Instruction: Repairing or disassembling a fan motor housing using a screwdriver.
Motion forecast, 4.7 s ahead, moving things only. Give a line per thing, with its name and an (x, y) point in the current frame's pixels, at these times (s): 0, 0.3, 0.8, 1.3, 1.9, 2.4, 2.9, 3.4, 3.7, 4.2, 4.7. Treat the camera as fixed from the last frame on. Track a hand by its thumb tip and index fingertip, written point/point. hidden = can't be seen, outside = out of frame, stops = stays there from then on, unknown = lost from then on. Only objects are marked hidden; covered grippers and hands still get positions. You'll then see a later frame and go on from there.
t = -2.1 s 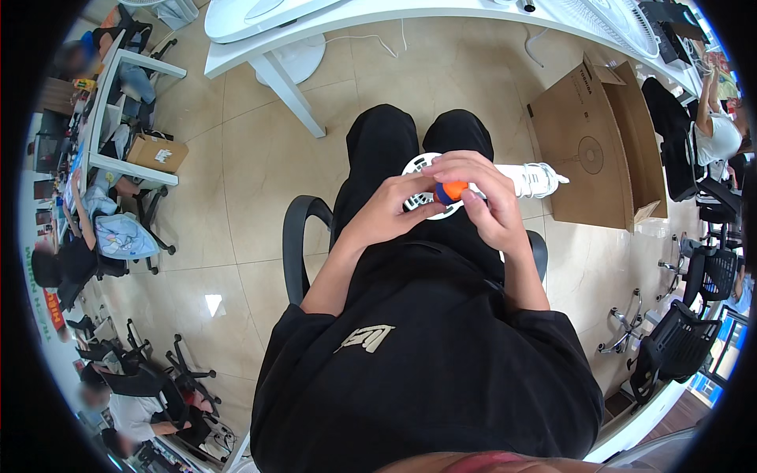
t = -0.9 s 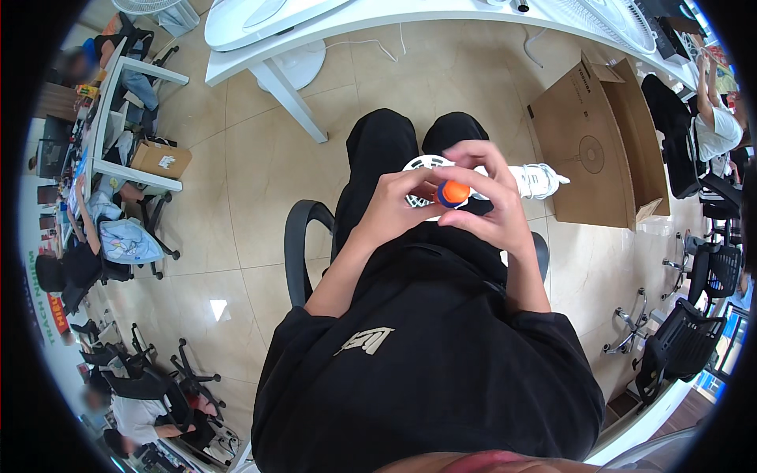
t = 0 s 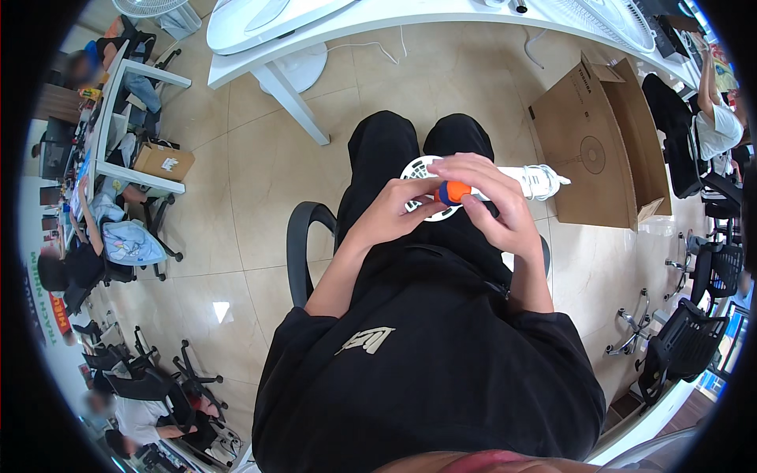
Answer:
left hand: (445, 216)/(452, 185) (449, 204)/(451, 171) (446, 207)/(448, 173) (444, 210)/(449, 182) (442, 221)/(446, 189) (444, 214)/(449, 176) (450, 215)/(454, 178) (448, 218)/(455, 178) (455, 207)/(455, 170) (451, 198)/(456, 172) (448, 208)/(455, 177)
right hand: (447, 216)/(440, 175) (448, 204)/(443, 170) (444, 211)/(441, 168) (441, 211)/(443, 164) (444, 216)/(437, 177) (455, 199)/(446, 162) (460, 197)/(451, 167) (453, 201)/(447, 166) (446, 201)/(446, 168) (443, 212)/(445, 173) (450, 209)/(443, 173)

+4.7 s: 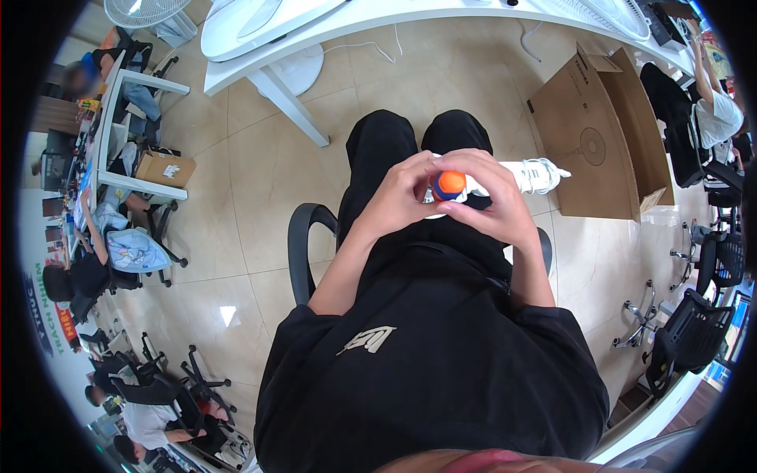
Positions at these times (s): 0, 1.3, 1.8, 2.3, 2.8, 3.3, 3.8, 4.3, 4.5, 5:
orange and blue screwdriver: (448, 186) (459, 188) (461, 181) (463, 176) (465, 182) (471, 174) (467, 177) (472, 177) (472, 174) (471, 182)
fan motor housing with white neck: (475, 184) (483, 185) (485, 184) (489, 180) (489, 185) (492, 180) (489, 181) (494, 183) (495, 180) (494, 186)
left hand: (446, 205)/(452, 174) (435, 202)/(444, 175) (429, 213)/(427, 194) (431, 208)/(430, 198) (434, 206)/(428, 202) (432, 200)/(426, 199) (429, 202)/(428, 195) (431, 203)/(431, 194) (430, 200)/(429, 195) (426, 207)/(427, 202)
right hand: (447, 206)/(438, 170) (435, 202)/(435, 170) (442, 194)/(441, 160) (456, 187)/(455, 151) (457, 192)/(459, 159) (461, 184)/(463, 153) (459, 187)/(460, 155) (461, 187)/(464, 153) (462, 184)/(465, 149) (464, 191)/(465, 157)

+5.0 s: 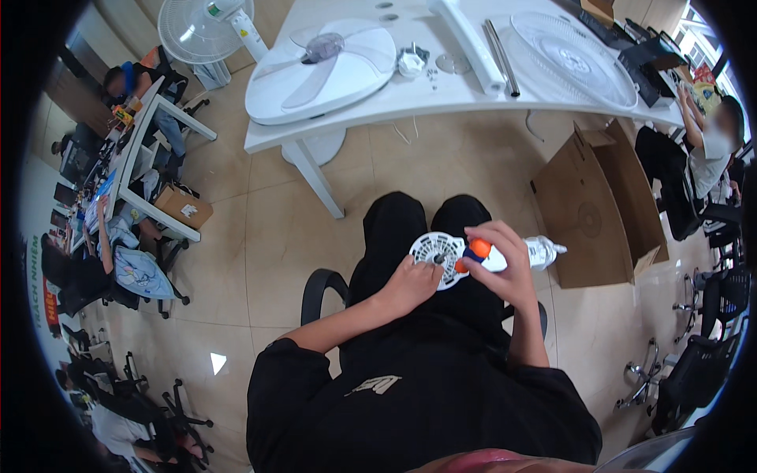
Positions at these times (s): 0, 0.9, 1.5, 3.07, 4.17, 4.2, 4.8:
orange and blue screwdriver: (473, 254) (476, 247) (479, 236) (477, 247) (489, 261) (489, 262) (503, 237)
round white vented motor cover: (439, 259) (435, 257) (441, 255) (439, 258) (441, 256) (441, 256) (441, 226)
fan motor housing with white neck: (494, 259) (493, 255) (495, 246) (490, 253) (493, 249) (494, 248) (476, 248)
left hand: (432, 278)/(433, 274) (436, 280)/(433, 275) (411, 157)/(410, 157) (444, 296)/(434, 235) (440, 296)/(420, 222) (440, 297)/(420, 223) (443, 274)/(421, 194)
right hand: (467, 262)/(468, 232) (468, 255)/(472, 225) (471, 241)/(478, 214) (460, 255)/(464, 228) (465, 282)/(468, 232) (466, 283)/(468, 232) (476, 248)/(476, 205)

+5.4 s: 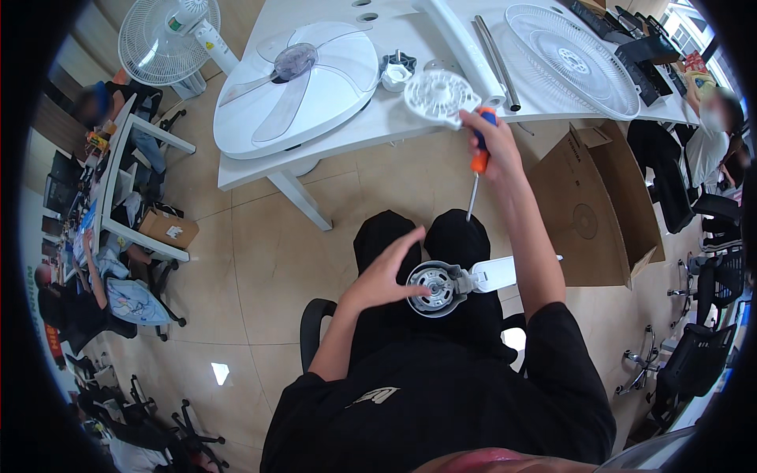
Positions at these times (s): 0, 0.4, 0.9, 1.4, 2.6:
orange and blue screwdriver: (481, 154) (465, 110) (461, 94) (516, 84) (523, 77)
round white vented motor cover: (440, 97) (435, 62) (429, 54) stops
left hand: (429, 292)/(415, 224) (433, 327)/(432, 261) (435, 323)/(427, 258) (434, 323)/(419, 253) (434, 320)/(406, 254)
right hand: (461, 115)/(470, 120) (448, 67)/(458, 73) (439, 60)/(447, 66) (540, 46)/(523, 52) (520, 84)/(529, 72)

